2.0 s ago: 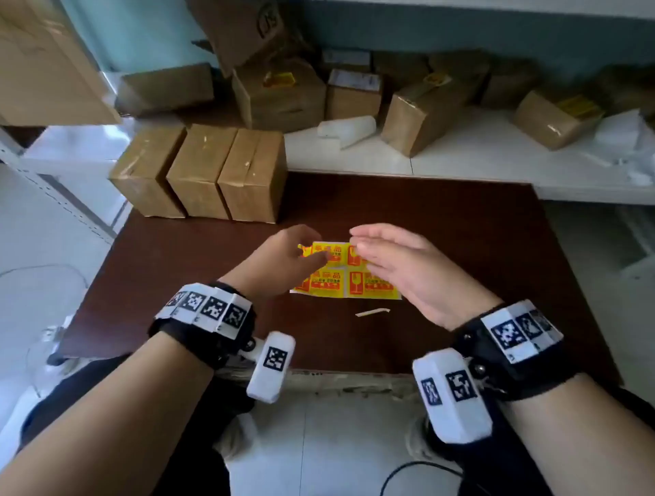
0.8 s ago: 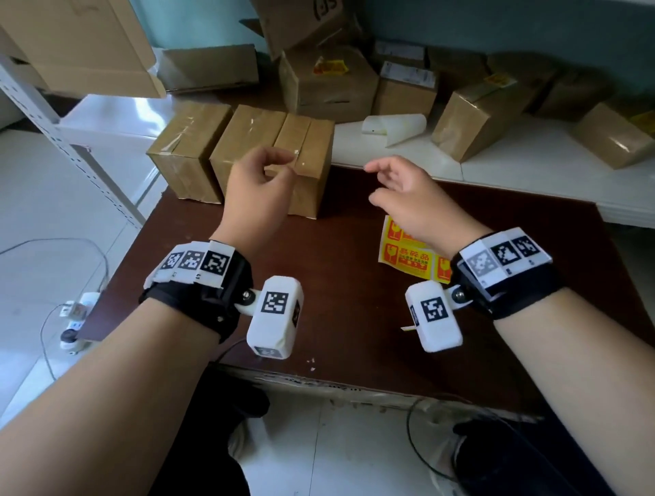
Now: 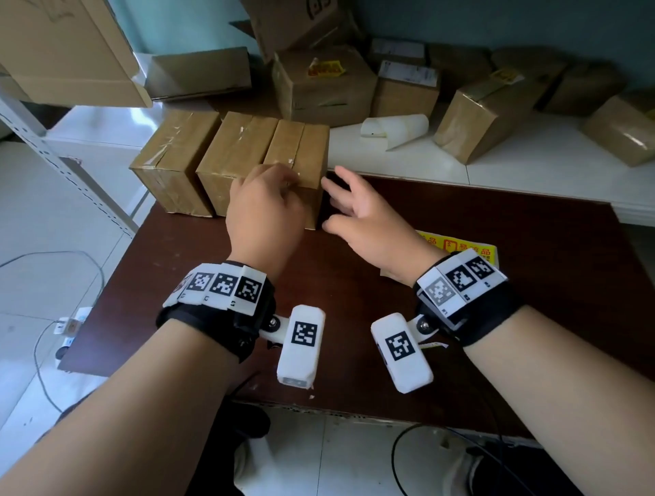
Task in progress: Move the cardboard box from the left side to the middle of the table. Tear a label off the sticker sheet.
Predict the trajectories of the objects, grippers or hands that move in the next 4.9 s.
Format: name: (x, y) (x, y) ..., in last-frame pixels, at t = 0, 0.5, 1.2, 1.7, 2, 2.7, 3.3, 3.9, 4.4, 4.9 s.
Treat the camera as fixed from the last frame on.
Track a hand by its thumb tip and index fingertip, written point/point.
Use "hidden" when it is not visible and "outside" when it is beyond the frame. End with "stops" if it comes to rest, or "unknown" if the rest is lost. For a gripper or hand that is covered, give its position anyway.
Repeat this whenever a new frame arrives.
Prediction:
small taped cardboard box: (299, 166) (315, 173) (338, 175) (378, 187) (402, 226) (375, 260) (359, 269) stops
yellow sticker sheet: (450, 254) (450, 254) (450, 254) (450, 254) (450, 254) (450, 254) (450, 254) (486, 289) (484, 282) (496, 278)
left hand: (287, 196)/(299, 180) (294, 201)/(316, 174) (323, 174)/(333, 206) (362, 192)/(364, 231) (381, 222)/(363, 267) (351, 255)/(343, 292) (345, 265)/(326, 211) (460, 278)/(459, 271) (430, 260)/(432, 265) (427, 272)/(438, 265)
right hand: (331, 223)/(335, 169) (341, 213)/(348, 170) (360, 204)/(352, 184) (393, 225)/(394, 187) (421, 275)/(407, 230) (401, 317)/(395, 276) (379, 289)/(385, 253) (503, 288)/(497, 284) (480, 298)/(469, 283) (478, 304)/(481, 279)

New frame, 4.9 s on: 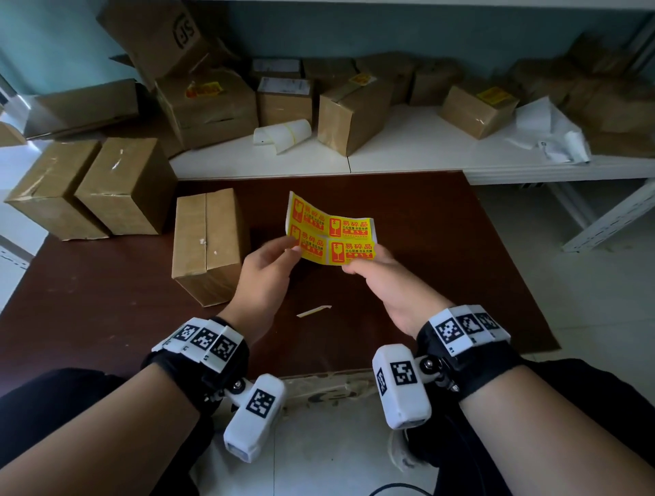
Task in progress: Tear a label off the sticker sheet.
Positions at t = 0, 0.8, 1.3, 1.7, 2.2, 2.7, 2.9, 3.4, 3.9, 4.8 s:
yellow sticker sheet: (330, 234) (341, 293) (342, 273) (330, 281) (326, 265) (332, 238) (351, 246) (316, 246) (308, 224) (320, 228)
left hand: (297, 246)/(303, 237) (308, 250)/(310, 238) (320, 261)/(282, 215) (337, 276)/(315, 253) (328, 272)/(307, 248) (340, 276)/(301, 231) (351, 287)/(330, 233) (317, 253)/(320, 229) (305, 232)/(307, 215) (283, 223)/(299, 222)
right hand: (344, 263)/(351, 244) (331, 269)/(347, 234) (334, 287)/(340, 263) (320, 299)/(323, 270) (351, 268)/(345, 266) (364, 258)/(368, 265) (364, 245)/(359, 256) (325, 236)/(323, 244) (312, 220)/(307, 226) (294, 219)/(288, 228)

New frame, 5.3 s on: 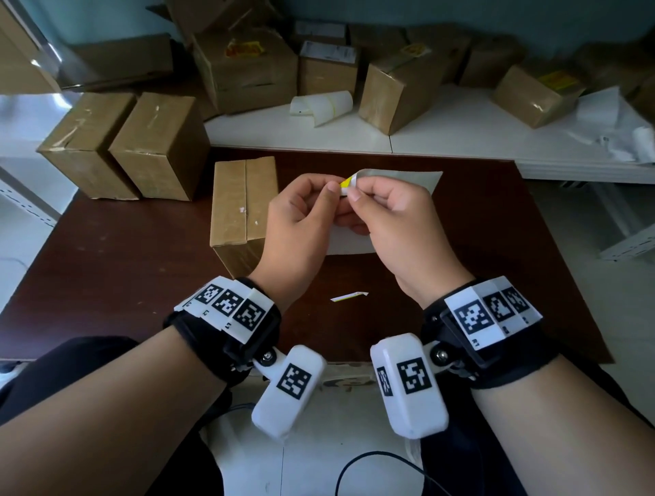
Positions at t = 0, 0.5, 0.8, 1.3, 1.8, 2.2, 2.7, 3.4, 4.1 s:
yellow sticker sheet: (379, 207) (379, 211) (381, 204) (375, 204) (375, 216) (363, 215) (363, 218) (375, 220) (369, 216)
yellow fragile label: hidden hidden hidden hidden (364, 216) (368, 223) (369, 229) (370, 226) (362, 215)
left hand: (330, 189)/(340, 192) (347, 204)/(355, 212) (350, 208)/(359, 213) (348, 213)/(355, 215) (355, 219)/(362, 224) (364, 232)/(365, 233) (369, 237)/(371, 240) (361, 233)/(371, 245) (348, 221)/(363, 232)
right hand: (355, 192)/(338, 195) (365, 200)/(352, 212) (365, 200)/(353, 209) (366, 207)/(360, 215) (382, 218)/(374, 218) (380, 231)/(379, 223) (393, 231)/(385, 217) (401, 228)/(393, 216) (396, 244)/(385, 225)

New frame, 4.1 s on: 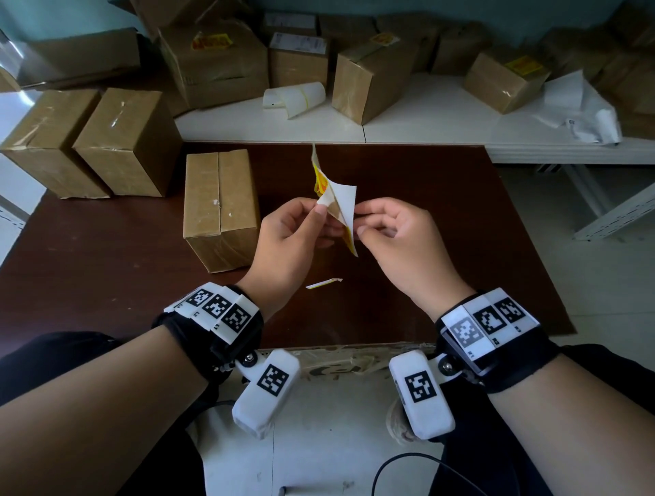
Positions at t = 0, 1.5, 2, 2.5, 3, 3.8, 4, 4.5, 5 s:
yellow sticker sheet: (337, 202) (337, 210) (342, 210) (344, 208) (346, 208) (362, 205) (366, 206) (380, 208) (382, 213)
yellow fragile label: (330, 202) (323, 208) (323, 210) (323, 208) (323, 210) (327, 209) (329, 208) (338, 212) (322, 214)
left hand: (317, 209)/(332, 219) (331, 214)/(332, 223) (326, 215)/(330, 218) (328, 215)/(330, 217) (328, 216)/(330, 219) (326, 221)/(327, 220) (325, 221)/(325, 219) (328, 226)/(327, 222) (326, 227)/(330, 222)
right hand: (364, 229)/(352, 211) (355, 231)/(350, 214) (361, 220)/(354, 212) (367, 218)/(360, 209) (371, 218)/(363, 208) (390, 209)/(383, 200) (396, 207)/(388, 199) (426, 198)/(420, 187) (434, 204)/(439, 188)

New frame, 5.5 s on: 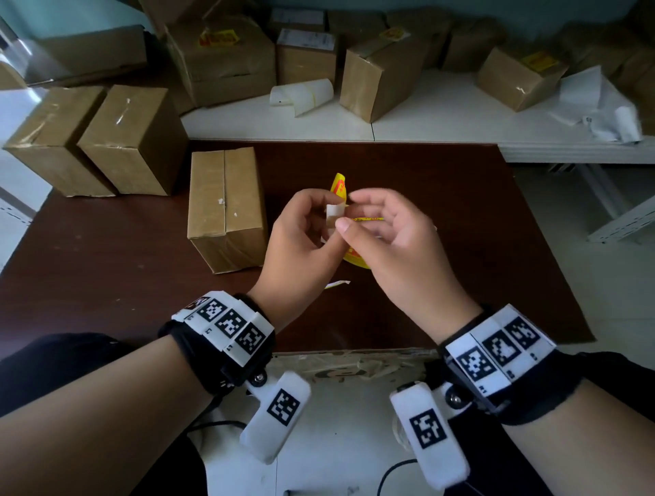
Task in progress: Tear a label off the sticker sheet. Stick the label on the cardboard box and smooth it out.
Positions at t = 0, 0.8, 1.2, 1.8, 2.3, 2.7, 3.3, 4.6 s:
yellow fragile label: (337, 199) (312, 177) (274, 190) (233, 150) (301, 165) (324, 171) (323, 143) (306, 158)
left hand: (346, 224)/(339, 205) (292, 178)/(269, 153) (240, 185)/(222, 156) (204, 152)/(205, 161) (264, 170)/(268, 172) (293, 171)/(296, 176) (287, 135)/(291, 141) (307, 148)/(291, 162)
right hand: (343, 221)/(352, 196) (337, 209)/(332, 174) (307, 215)/(294, 168) (258, 149)/(269, 135) (322, 171)/(318, 165) (347, 173)/(347, 169) (361, 142)/(357, 155) (336, 158)/(347, 153)

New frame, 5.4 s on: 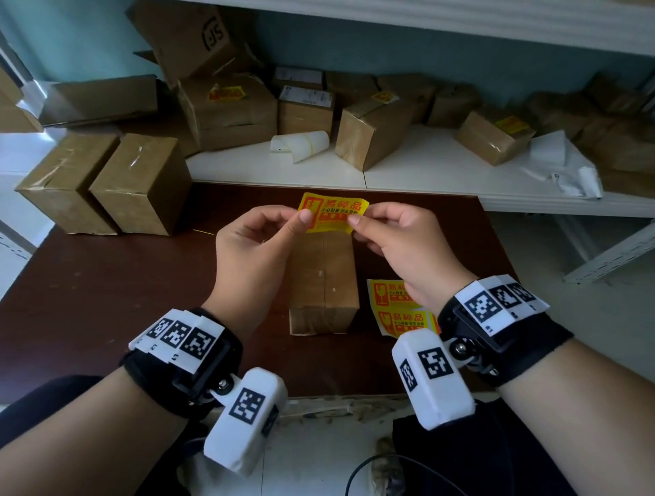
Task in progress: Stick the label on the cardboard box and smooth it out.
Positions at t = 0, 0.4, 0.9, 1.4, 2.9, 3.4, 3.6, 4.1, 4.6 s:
yellow fragile label: (333, 213) (327, 217) (323, 230) (323, 234) stops
left hand: (307, 212)/(301, 216) (300, 214)/(302, 220) (300, 227)/(299, 239) (300, 233)/(297, 247) (296, 235)/(295, 245) (297, 234)/(297, 244) (299, 232)/(297, 244) (298, 229)/(295, 238) (296, 228)/(294, 238)
right hand: (354, 218)/(354, 215) (357, 219)/(357, 220) (350, 225)/(351, 236) (350, 227)/(351, 238) (346, 235)/(347, 244) (345, 234)/(346, 243) (344, 234)/(347, 247) (345, 225)/(345, 239) (340, 230)/(345, 248)

